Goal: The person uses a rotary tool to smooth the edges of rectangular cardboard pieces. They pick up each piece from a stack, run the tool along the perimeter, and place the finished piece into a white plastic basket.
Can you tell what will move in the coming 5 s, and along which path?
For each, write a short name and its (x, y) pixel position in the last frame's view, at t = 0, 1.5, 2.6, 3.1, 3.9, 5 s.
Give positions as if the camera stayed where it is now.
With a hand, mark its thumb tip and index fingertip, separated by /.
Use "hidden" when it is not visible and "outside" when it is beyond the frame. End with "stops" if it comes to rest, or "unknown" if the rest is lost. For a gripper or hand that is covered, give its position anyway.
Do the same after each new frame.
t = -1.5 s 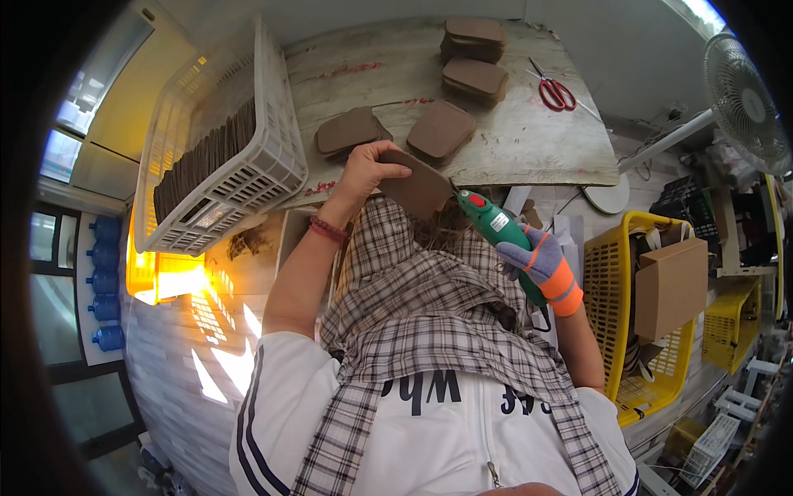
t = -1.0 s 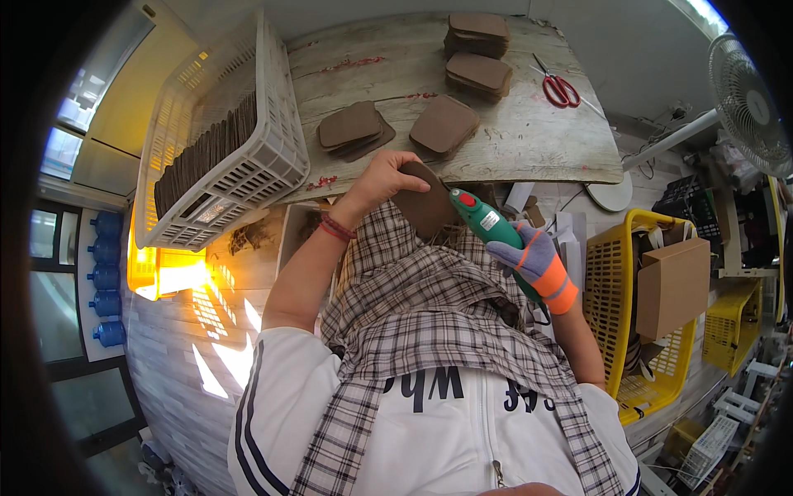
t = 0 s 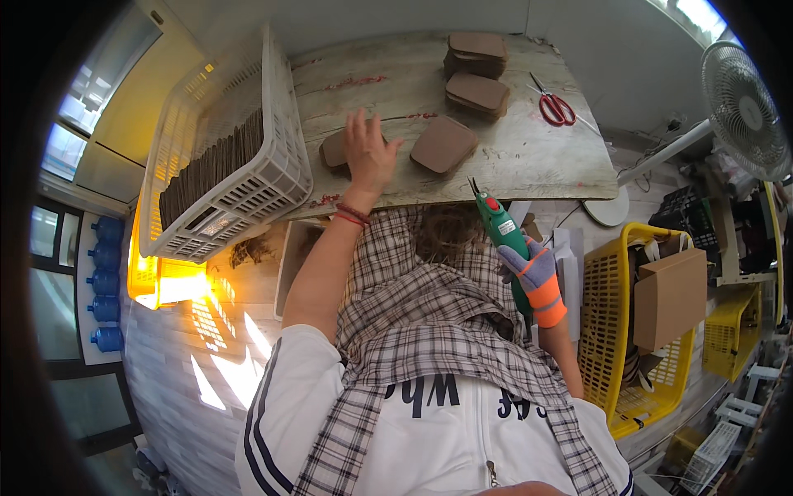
green electric trimming tool: (504, 233) (511, 217) (534, 215) (521, 232) (510, 237) (485, 239)
brown rounded cardboard piece: (442, 144) (446, 124) (467, 162) (453, 187) (434, 211) (432, 232)
left hand: (400, 139)/(377, 115) (443, 138)/(439, 126) (456, 174)/(459, 155) (440, 192)/(448, 174) (423, 204)/(430, 190) (436, 218)/(443, 204)
right hand: (500, 250)/(504, 245) (503, 231)/(508, 228) (529, 231)/(532, 231) (513, 249)/(520, 241) (506, 255)/(511, 251) (479, 254)/(486, 245)

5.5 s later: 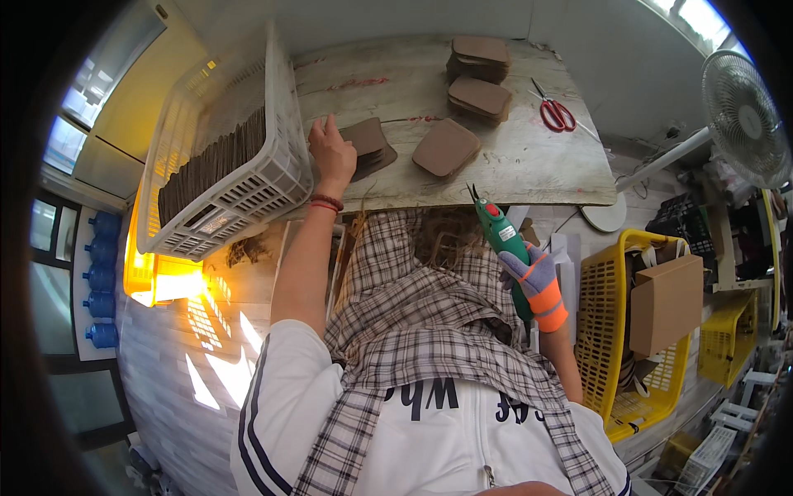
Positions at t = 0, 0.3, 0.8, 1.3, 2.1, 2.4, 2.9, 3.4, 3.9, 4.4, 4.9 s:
green electric trimming tool: (506, 238) (508, 242) (511, 240) (515, 228) (531, 215) (536, 224) (518, 241) (514, 245) (498, 253) (481, 239) (509, 242)
brown rounded cardboard piece: (446, 146) (446, 146) (461, 144) (459, 138) (491, 175) (479, 178) (459, 204) (438, 206) (430, 217) (432, 237) (363, 140)
left hand: (349, 136)/(333, 115) (437, 156)/(415, 135) (447, 157)/(433, 139) (452, 154)/(444, 137) (488, 192)/(485, 167) (465, 193)/(464, 168) (440, 211)/(453, 188) (423, 197)/(424, 183) (430, 203)/(431, 191) (437, 218)/(445, 205) (379, 136)/(366, 113)
right hand: (501, 255)/(504, 252) (503, 256)/(506, 255) (505, 253)/(508, 251) (506, 243)/(510, 239) (521, 228)/(524, 227) (529, 240)/(533, 238) (510, 259)/(518, 249) (509, 263)/(515, 257) (494, 271)/(500, 261) (478, 258)/(483, 247) (504, 257)/(508, 256)

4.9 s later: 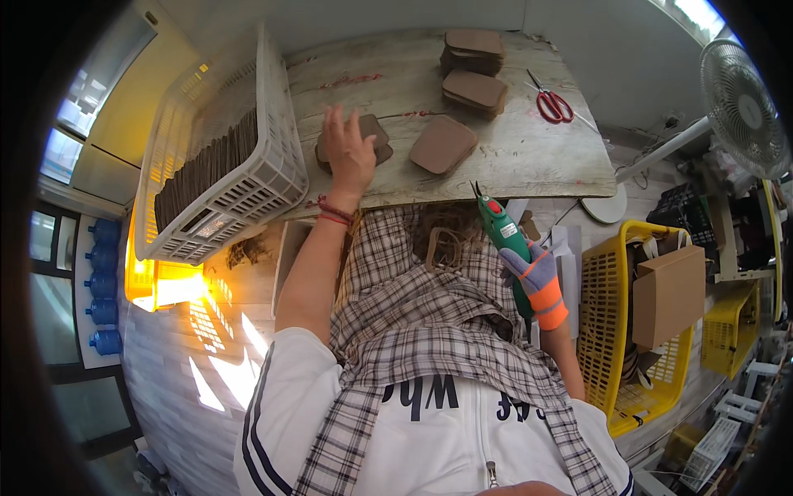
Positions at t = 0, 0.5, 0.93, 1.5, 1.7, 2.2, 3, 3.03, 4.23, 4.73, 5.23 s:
green electric trimming tool: (507, 237) (508, 238) (510, 221) (516, 208) (523, 203) (529, 221) (508, 236) (507, 236) (485, 224) (509, 232) (508, 235)
brown rounded cardboard piece: (442, 144) (453, 142) (446, 129) (467, 148) (476, 161) (457, 167) (427, 201) (425, 200) (402, 179) (347, 140) (347, 140)
left hand: (371, 133)/(358, 111) (441, 153)/(422, 138) (441, 142)/(436, 130) (466, 163)/(460, 146) (476, 174)/(473, 153) (441, 176)/(444, 155) (416, 193)/(418, 179) (415, 191)/(416, 178) (393, 165)/(394, 151) (430, 151)/(406, 124) (444, 154)/(423, 136)
right hand: (502, 252)/(507, 251) (503, 252)/(507, 250) (501, 234)/(507, 231) (506, 223)/(510, 219) (511, 219)/(516, 218) (520, 240)/(524, 234) (502, 253)/(506, 247) (501, 253)/(505, 248) (479, 242)/(484, 235) (502, 247)/(507, 245) (501, 250)/(506, 247)

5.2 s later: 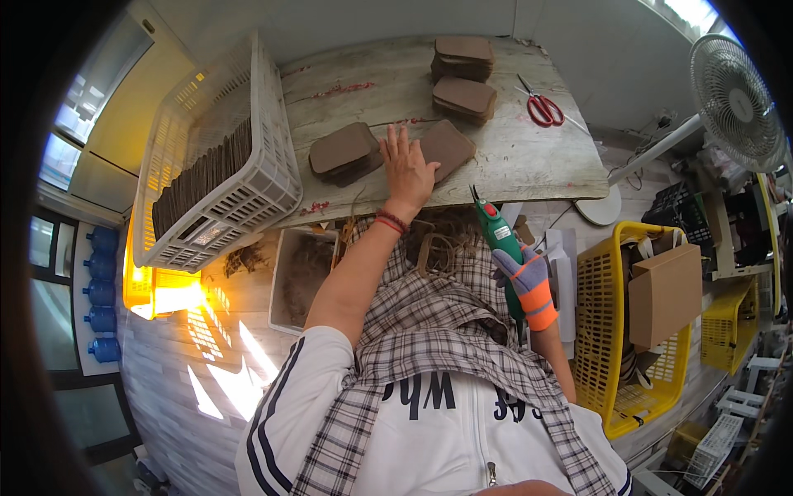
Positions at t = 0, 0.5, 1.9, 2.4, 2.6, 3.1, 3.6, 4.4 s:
green electric trimming tool: (502, 239) (504, 227) (519, 226) (503, 235) (500, 232) (490, 247) (482, 249) (496, 238)
brown rounded cardboard piece: (446, 148) (438, 139) (447, 172) (439, 203) (439, 211) (409, 209) (420, 230) (346, 145)
left hand: (437, 160)/(417, 143) (436, 149)/(428, 139) (436, 183)/(437, 164) (431, 207)/(438, 189) (428, 212)/(433, 193) (404, 195)/(404, 186) (423, 218)/(425, 208) (353, 137)/(341, 115)
right hand: (495, 254)/(500, 251) (497, 241)/(503, 237) (511, 242)/(516, 239) (496, 252)/(503, 243) (493, 248)/(498, 244) (486, 264)/(489, 259) (476, 267)/(483, 256) (491, 253)/(494, 251)

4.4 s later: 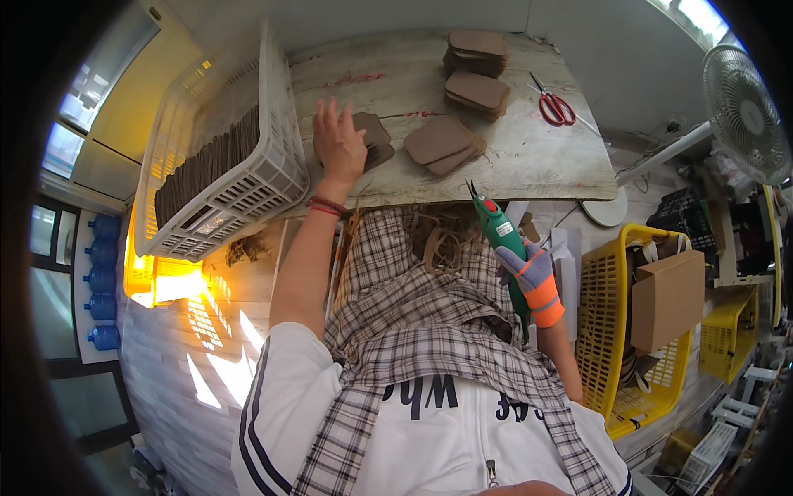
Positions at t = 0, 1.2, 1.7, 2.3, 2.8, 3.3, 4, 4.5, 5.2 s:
green electric trimming tool: (503, 236) (505, 221) (518, 212) (524, 226) (505, 232) (503, 240) (491, 245) (503, 223) (496, 228)
brown rounded cardboard piece: (437, 139) (447, 138) (472, 165) (455, 176) (446, 209) (419, 196) (426, 224) (417, 186) (411, 175)
left hand: (360, 129)/(349, 107) (448, 152)/(443, 139) (474, 179)/(472, 161) (442, 188)/(446, 165) (431, 214)/(444, 192) (411, 183)/(410, 172) (430, 211)/(432, 202) (405, 177)/(408, 168) (385, 161)/(385, 151)
right hand: (498, 250)/(501, 248) (496, 234)/(503, 232) (508, 225)/(512, 225) (516, 243)/(522, 237) (497, 250)/(504, 241) (499, 256)/(502, 253) (486, 263)/(490, 256) (493, 238)/(499, 234) (488, 245)/(496, 239)

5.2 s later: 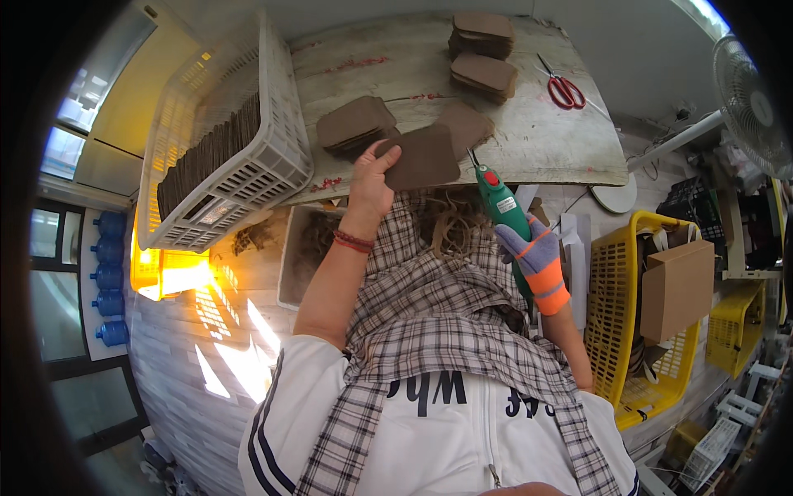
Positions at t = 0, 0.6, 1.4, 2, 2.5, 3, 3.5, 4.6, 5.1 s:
green electric trimming tool: (506, 212) (526, 218) (521, 207) (524, 192) (539, 186) (527, 219) (519, 217) (496, 224) (515, 218)
brown rounded cardboard piece: (418, 157) (348, 117) (348, 117) (348, 117) (348, 117) (348, 117) (348, 117) (348, 117) hidden
brown rounded cardboard piece: (465, 125) (465, 125) (453, 109) (471, 126) (482, 148) (456, 170) (442, 190) (439, 217) (349, 112)
left hand: (390, 144)/(390, 134) (452, 142)/(429, 112) (453, 123)/(446, 112) (472, 140)/(468, 124) (475, 161)/(475, 143) (440, 176)/(450, 157) (429, 183)/(431, 168) (444, 202)/(449, 192) (343, 103)/(331, 84)
right hand: (498, 229)/(505, 224) (518, 231)/(525, 230) (513, 221)/(519, 218) (515, 207)/(519, 204) (532, 202)/(535, 204) (521, 236)/(528, 227) (513, 234)/(519, 227) (489, 243)/(496, 233) (511, 233)/(515, 232)

